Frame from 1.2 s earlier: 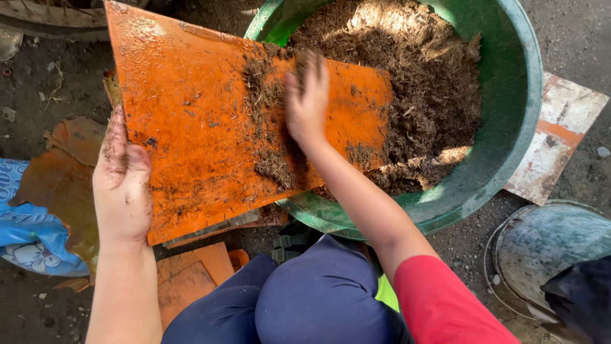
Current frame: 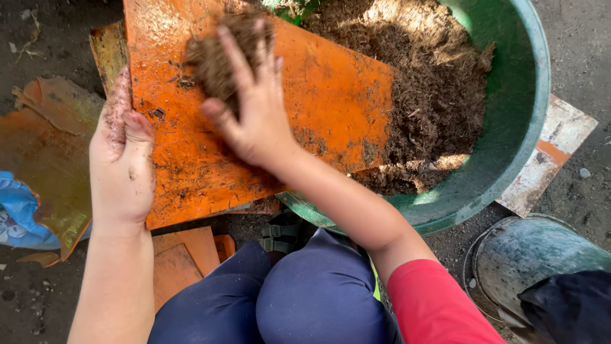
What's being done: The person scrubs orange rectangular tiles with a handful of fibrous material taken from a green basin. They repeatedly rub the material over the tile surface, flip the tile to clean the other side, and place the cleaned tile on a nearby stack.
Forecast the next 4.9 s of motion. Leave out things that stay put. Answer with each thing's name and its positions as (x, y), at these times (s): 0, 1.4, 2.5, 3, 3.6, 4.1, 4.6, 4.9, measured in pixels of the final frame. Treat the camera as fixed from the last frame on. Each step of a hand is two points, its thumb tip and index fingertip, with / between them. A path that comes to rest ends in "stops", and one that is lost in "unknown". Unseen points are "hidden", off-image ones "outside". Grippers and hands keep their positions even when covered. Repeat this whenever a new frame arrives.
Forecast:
orange rectangular tile: (248, 105) (252, 107) (252, 108) (245, 104) (244, 111) (248, 123) (255, 122) (249, 118)
handful of brown fibrous material: (229, 59) (387, 130) (204, 57) (258, 45) (256, 107) (210, 164) (359, 136) (328, 116)
left hand: (137, 111)/(129, 74) (142, 112)/(127, 82) (132, 107)/(139, 73) (126, 99)/(147, 72) (130, 125)/(158, 98) (125, 131)/(165, 103) (156, 128)/(170, 121) (167, 133)/(168, 120)
right hand: (222, 105)/(240, 45) (388, 138)/(397, 111) (201, 34)/(202, 17) (251, 48)/(255, 15) (255, 114)/(253, 97) (221, 176)/(205, 160) (354, 127)/(375, 114) (272, 122)/(269, 99)

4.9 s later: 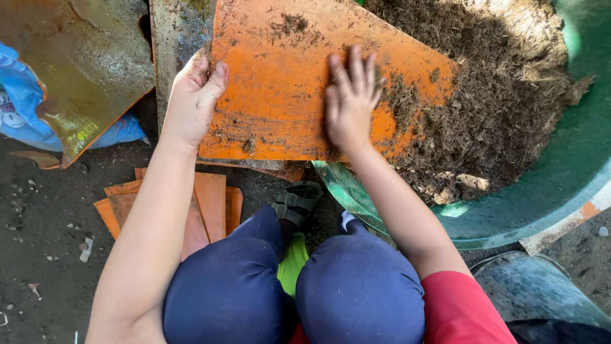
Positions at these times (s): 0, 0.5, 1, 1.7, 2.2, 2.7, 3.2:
orange rectangular tile: (315, 76) (322, 82) (322, 85) (314, 84) (311, 80) (312, 84) (314, 104)
handful of brown fibrous material: (391, 100) (451, 141) (462, 158) (413, 156) (444, 148) (353, 115) (473, 96)
left hand: (223, 65)/(226, 51) (216, 70)/(223, 52) (212, 72)/(218, 58) (204, 67)/(208, 54) (194, 69)/(195, 63) (194, 73)/(193, 70) (194, 97)/(195, 87)
right hand: (329, 88)/(334, 60) (445, 134)/(459, 120) (438, 163)/(470, 144) (401, 164)/(426, 146) (440, 142)/(454, 139) (326, 123)/(334, 97) (456, 88)/(471, 71)

